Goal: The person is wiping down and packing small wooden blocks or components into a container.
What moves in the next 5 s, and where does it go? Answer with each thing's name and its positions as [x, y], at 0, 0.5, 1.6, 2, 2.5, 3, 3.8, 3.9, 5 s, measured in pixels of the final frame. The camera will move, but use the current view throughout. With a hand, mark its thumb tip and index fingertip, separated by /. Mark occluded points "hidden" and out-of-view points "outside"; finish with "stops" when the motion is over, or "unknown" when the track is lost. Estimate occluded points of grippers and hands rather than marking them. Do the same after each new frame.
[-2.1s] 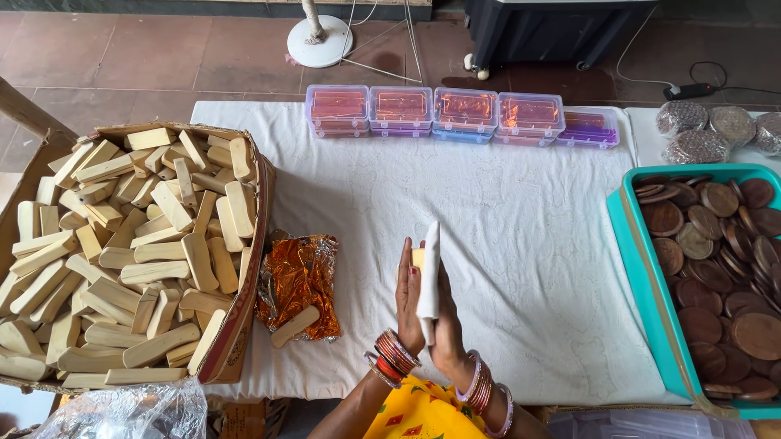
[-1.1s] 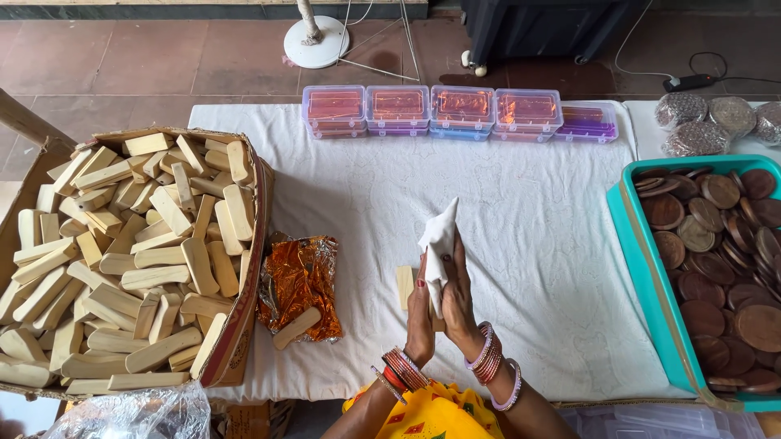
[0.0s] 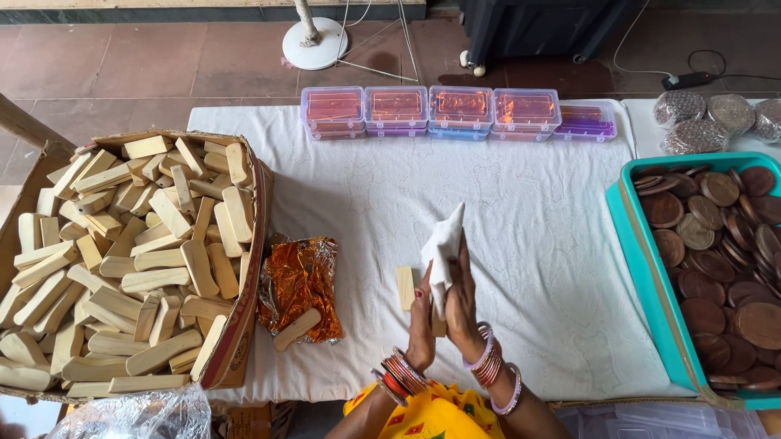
white wiping cloth: [443, 252] [425, 271] [413, 307] [436, 247] [436, 256] [408, 294] [451, 249] [445, 253] [451, 247]
pale wooden block: [438, 320] hidden [408, 258] [438, 310] [435, 312] [408, 250] [437, 290] [429, 283] [451, 315]
left hand: [414, 289]/[428, 259] [402, 278]/[418, 246] [380, 265]/[405, 232] [409, 285]/[428, 258] [405, 280]/[430, 257] [390, 259]/[405, 235] [429, 279]/[431, 250] [422, 273]/[423, 244] [441, 282]/[442, 253]
right hand: [450, 270]/[458, 237] [433, 292]/[442, 253] [429, 297]/[434, 261] [446, 261]/[452, 229] [447, 265]/[450, 230] [423, 300]/[424, 265] [458, 256]/[455, 229] [451, 265]/[450, 239] [463, 254]/[470, 215]

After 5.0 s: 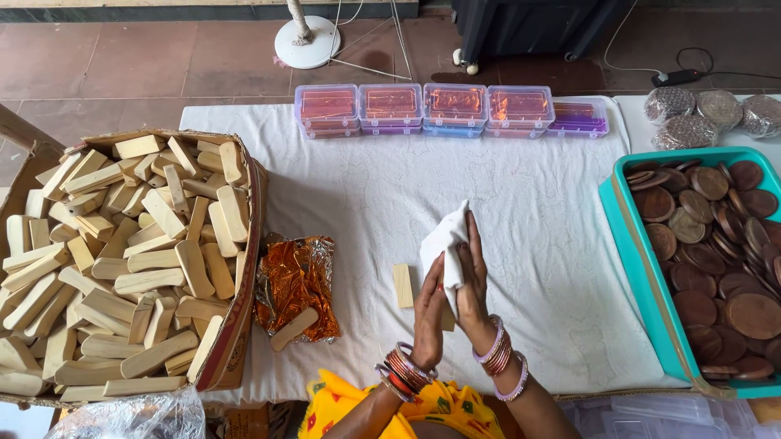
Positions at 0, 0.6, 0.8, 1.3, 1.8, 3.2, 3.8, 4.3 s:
white wiping cloth: [448, 246] [430, 287] [437, 271] [439, 262] [427, 244] [393, 297] [431, 285] [462, 272]
pale wooden block: [448, 315] [444, 314] [442, 314] [439, 314] [429, 301] hidden hidden hidden
left hand: [438, 282]/[439, 253] [412, 274]/[426, 253] [418, 277]/[430, 253] [426, 280]/[433, 258] [417, 269]/[420, 244] [371, 280]/[396, 261] [409, 266]/[425, 248] [440, 257]/[451, 236]
right hand: [459, 254]/[466, 215] [438, 270]/[438, 239] [449, 260]/[447, 234] [452, 254]/[452, 225] [438, 273]/[440, 248] [400, 303]/[412, 269] [441, 289]/[449, 259] [479, 278]/[483, 247]

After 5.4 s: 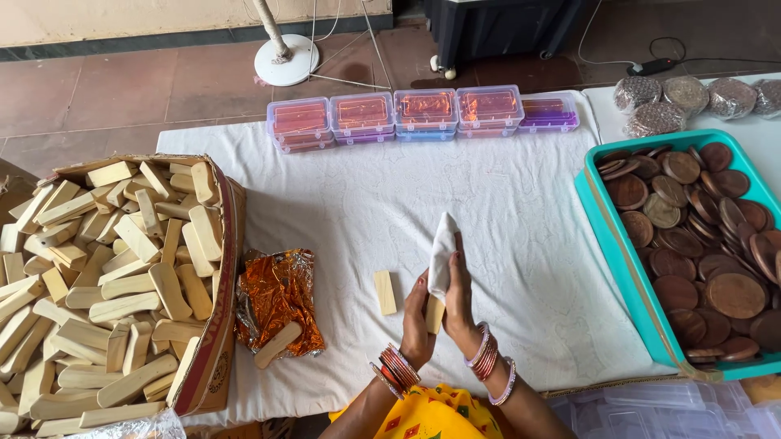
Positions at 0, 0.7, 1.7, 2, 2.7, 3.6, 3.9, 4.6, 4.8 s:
white wiping cloth: [442, 254] [427, 261] [422, 277] [448, 270] [486, 305] [415, 264] [410, 266] [406, 307] [425, 267]
pale wooden block: [434, 312] [422, 316] [432, 325] [435, 327] [417, 287] stops
pale wooden block: [384, 291] [384, 291] [384, 291] [384, 291] hidden hidden hidden [408, 262] [405, 262]
left hand: [420, 282]/[437, 267] [407, 283]/[422, 263] [402, 283]/[421, 262] [443, 323]/[444, 298] [401, 287]/[392, 257] [387, 277]/[416, 257] [379, 269]/[407, 245] [376, 271]/[402, 246] [399, 283]/[425, 262]
right hand: [453, 259]/[457, 238] [443, 272]/[445, 246] [424, 283]/[436, 257] [464, 257]/[461, 244] [509, 295]/[499, 287] [413, 294]/[408, 263] [414, 291]/[414, 259] [417, 300]/[422, 268] [432, 275]/[436, 245]

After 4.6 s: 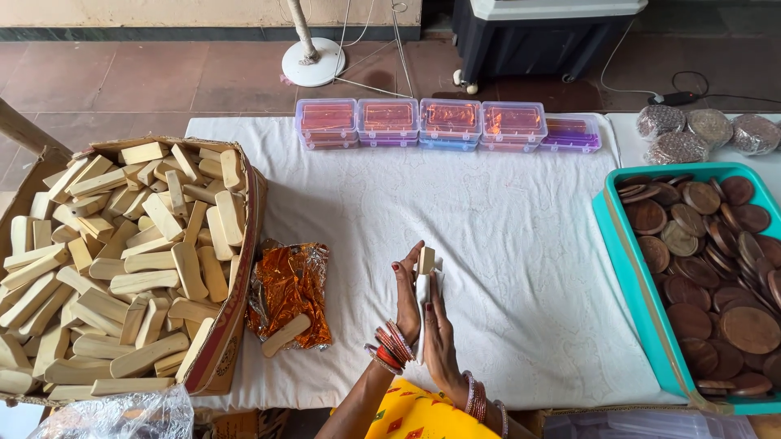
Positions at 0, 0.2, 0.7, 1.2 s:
white wiping cloth: [422, 305] [444, 267] [420, 306] [416, 308]
left hand: [396, 266]/[422, 245] [418, 280]/[444, 262] [407, 268]/[411, 244] [409, 266]/[408, 235]
right hand: [435, 298]/[440, 268] [452, 275]/[457, 247] [434, 288]/[435, 258] [427, 299]/[430, 265]

